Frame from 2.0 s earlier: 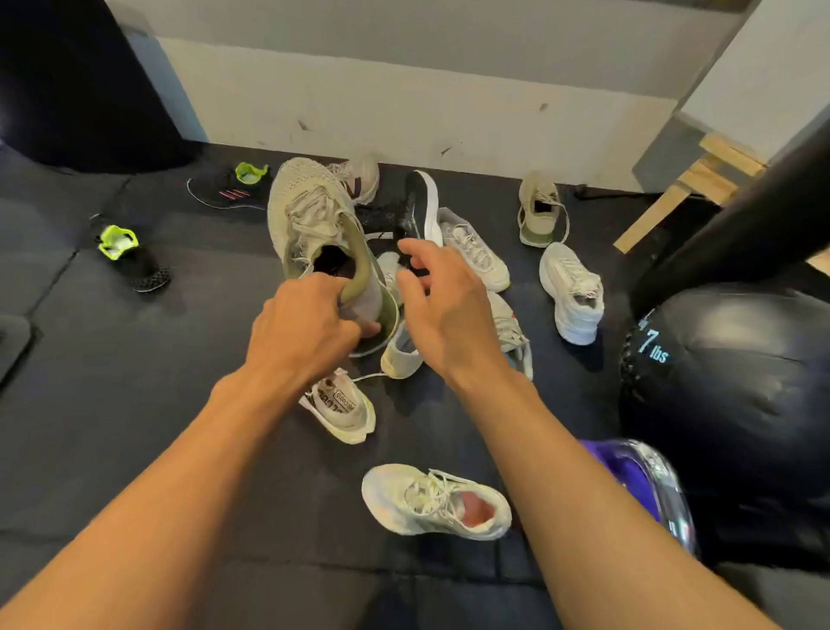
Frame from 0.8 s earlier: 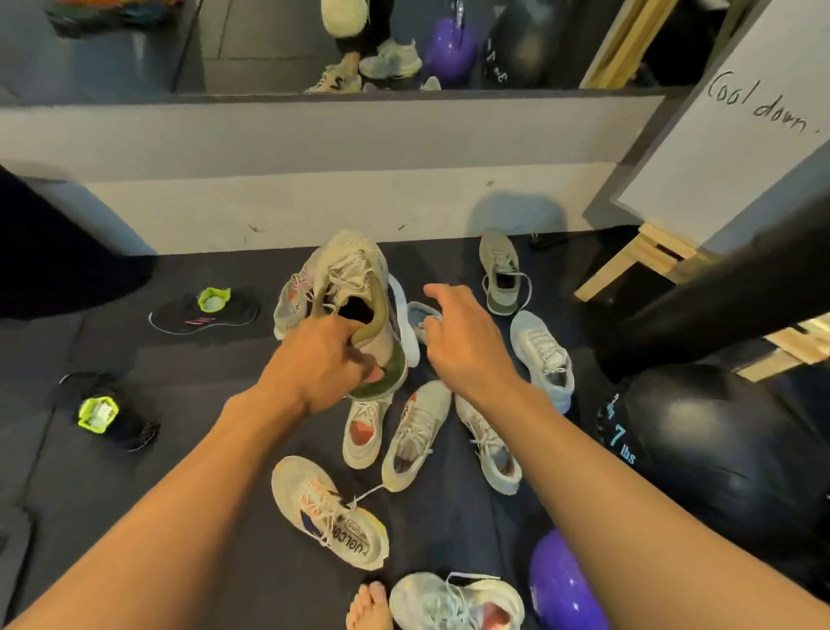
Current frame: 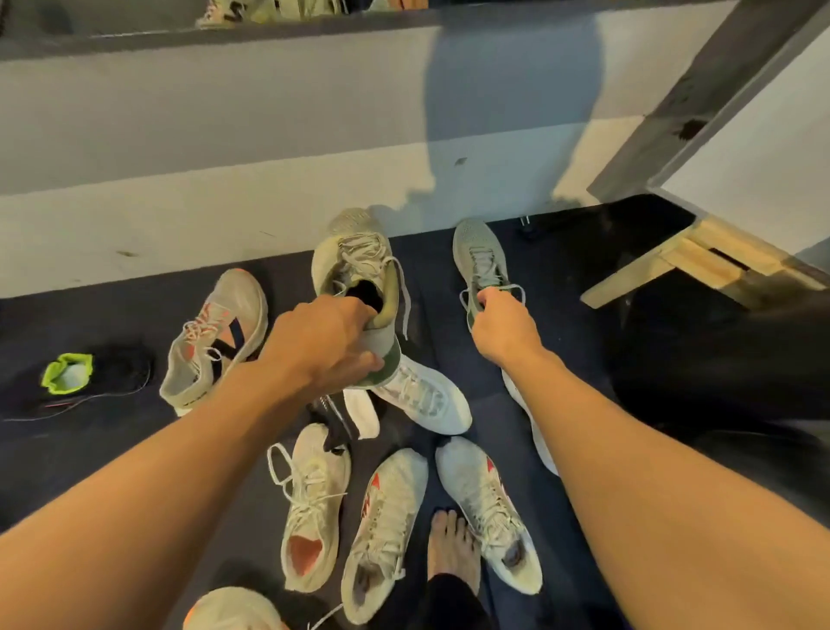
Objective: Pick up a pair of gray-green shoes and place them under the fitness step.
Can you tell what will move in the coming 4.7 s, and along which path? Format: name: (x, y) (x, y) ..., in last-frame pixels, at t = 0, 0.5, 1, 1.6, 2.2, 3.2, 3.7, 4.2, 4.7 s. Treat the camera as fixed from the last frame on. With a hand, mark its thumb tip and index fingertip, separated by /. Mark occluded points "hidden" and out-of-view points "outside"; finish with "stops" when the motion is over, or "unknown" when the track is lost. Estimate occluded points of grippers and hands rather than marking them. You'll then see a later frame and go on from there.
gray-green knit sneaker: (357, 279) (384, 291) (374, 284) hidden hidden hidden hidden hidden hidden
gray-green knit sneaker: (481, 266) (488, 273) (459, 319) hidden hidden hidden hidden hidden hidden
left hand: (382, 357)/(364, 345) (403, 341)/(395, 339) (392, 283)/(378, 248) unknown
right hand: (484, 314)/(481, 292) (481, 343)/(486, 315) (460, 301)/(465, 287) unknown

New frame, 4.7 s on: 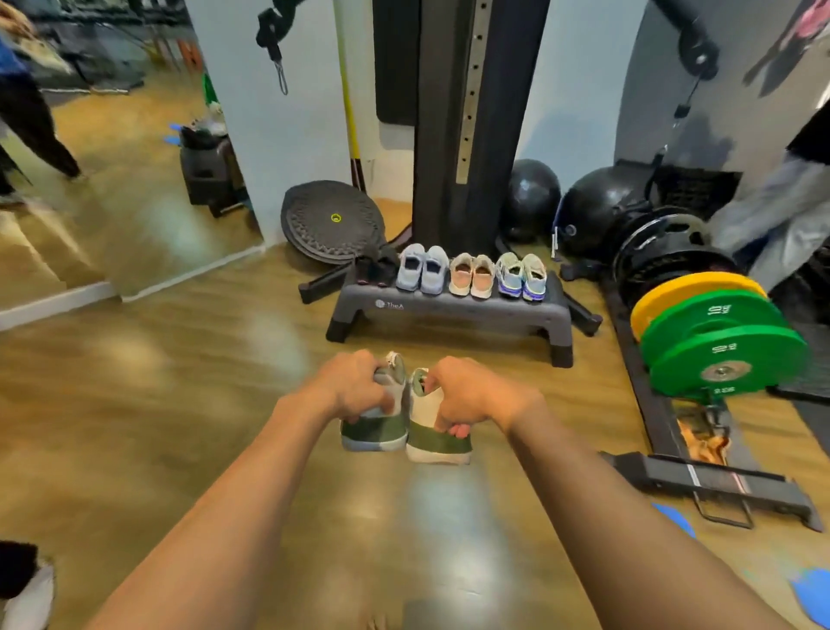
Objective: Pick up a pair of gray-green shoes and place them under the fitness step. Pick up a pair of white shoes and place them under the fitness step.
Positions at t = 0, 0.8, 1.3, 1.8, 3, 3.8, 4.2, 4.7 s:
gray-green knit sneaker: (376, 416) (360, 286) (365, 334) (368, 325) (357, 232) hidden hidden hidden
gray-green knit sneaker: (437, 425) (384, 291) (384, 332) (384, 328) (366, 234) hidden hidden hidden
left hand: (394, 401)/(393, 385) (363, 292)/(367, 288) (363, 347)/(368, 343) (366, 340)/(366, 338) (388, 207)/(394, 209) outside unknown
right hand: (438, 423)/(420, 387) (380, 294)/(378, 292) (378, 344)/(377, 340) (379, 343)/(376, 340) (398, 220)/(400, 214) outside unknown

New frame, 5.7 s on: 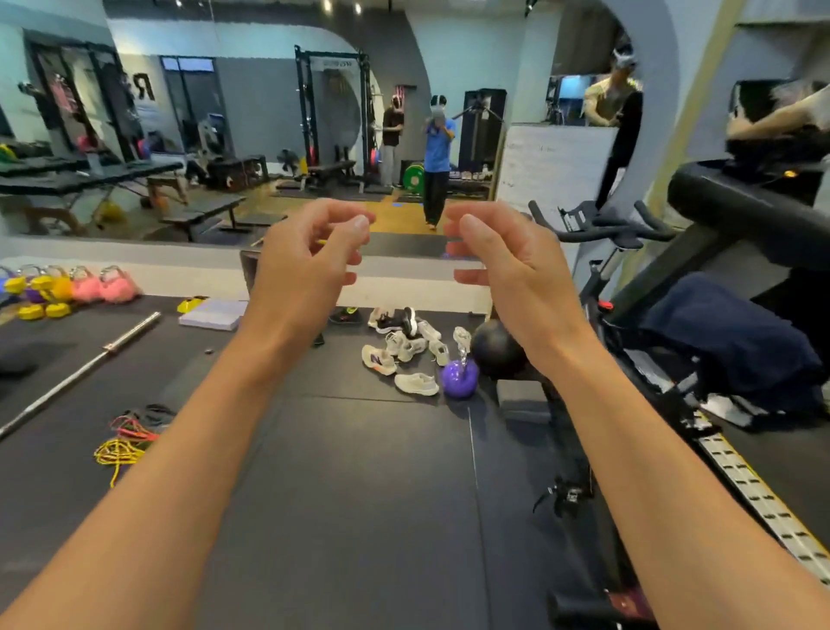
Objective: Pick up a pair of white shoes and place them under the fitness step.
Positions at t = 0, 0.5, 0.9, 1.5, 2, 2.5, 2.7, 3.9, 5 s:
white sneaker with orange and navy accents: (379, 360) (379, 360) (379, 360) (379, 360) (379, 360) (377, 355) (377, 357) (352, 299) (332, 268)
white sneaker with orange and navy accents: (381, 318) (381, 318) (381, 318) (381, 318) (381, 318) hidden hidden (383, 316) (355, 304)
left hand: (359, 213)/(380, 211) (354, 184)/(362, 186) (366, 171)/(371, 172) (375, 203)/(378, 205) (380, 290)/(382, 292) (393, 351)/(389, 357) (391, 353)/(388, 357) (357, 300)/(356, 299) (339, 258)/(334, 259)
right hand: (467, 213)/(444, 202) (390, 189)/(382, 185) (384, 174)/(381, 174) (385, 201)/(382, 202) (386, 276)/(384, 278) (389, 320)/(389, 321) (389, 321)/(389, 322) (365, 297)/(366, 297) (343, 263)/(346, 260)

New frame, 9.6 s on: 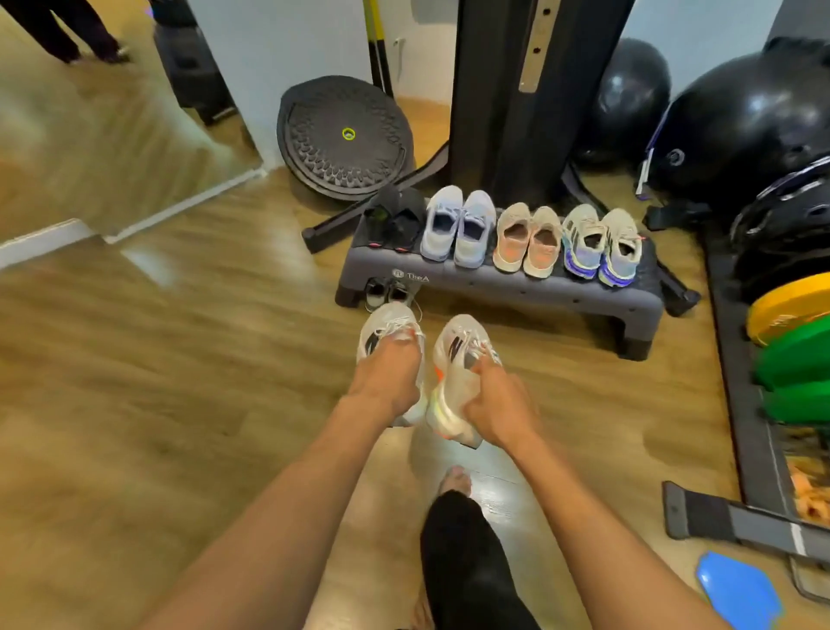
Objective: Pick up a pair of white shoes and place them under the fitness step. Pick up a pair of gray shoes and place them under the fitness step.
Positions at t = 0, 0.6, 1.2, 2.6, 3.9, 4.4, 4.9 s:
white sneaker with orange and navy accents: (390, 353) (418, 330) (425, 304) (437, 223) hidden hidden hidden
white sneaker with orange and navy accents: (463, 374) (445, 332) (447, 309) (452, 226) hidden hidden hidden
left hand: (406, 375)/(414, 345) (414, 351)/(421, 336) (425, 330)/(428, 325) (488, 166)/(505, 156) unknown
right hand: (473, 404)/(465, 364) (440, 353)/(439, 341) (438, 331)/(436, 324) (511, 176)/(516, 163) unknown

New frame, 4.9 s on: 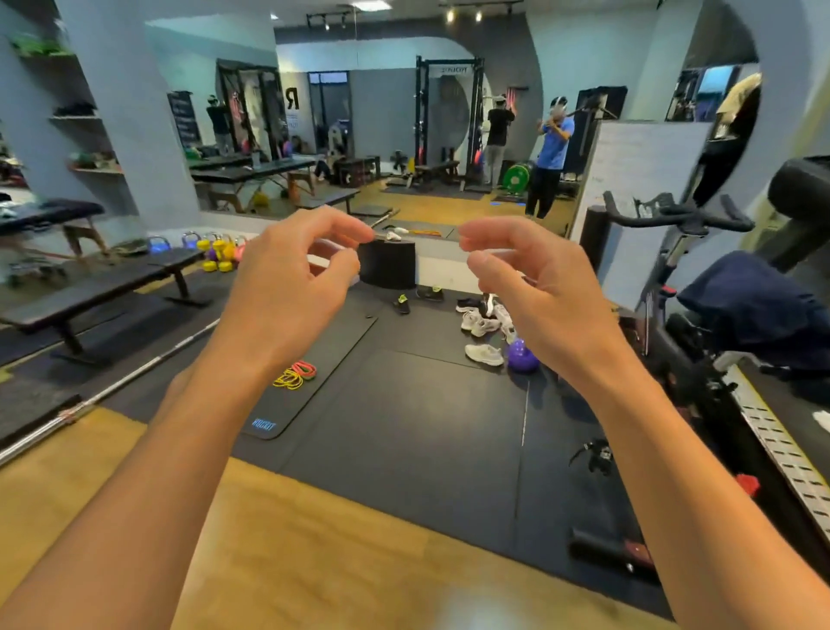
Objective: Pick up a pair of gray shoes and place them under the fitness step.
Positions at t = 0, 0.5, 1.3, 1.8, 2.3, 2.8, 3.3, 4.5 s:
left hand: (346, 248)/(377, 230) (401, 182)/(415, 174) (447, 180)/(454, 177) (474, 194)/(480, 194) (482, 236)/(486, 237) (488, 280)/(491, 281) (492, 309)/(490, 308) (481, 321)/(480, 321)
right hand: (474, 253)/(458, 228) (446, 182)/(443, 173) (465, 180)/(463, 175) (487, 197)/(486, 194) (491, 240)/(490, 239) (500, 282)/(500, 281) (502, 311)/(508, 312) (499, 307)/(510, 310)

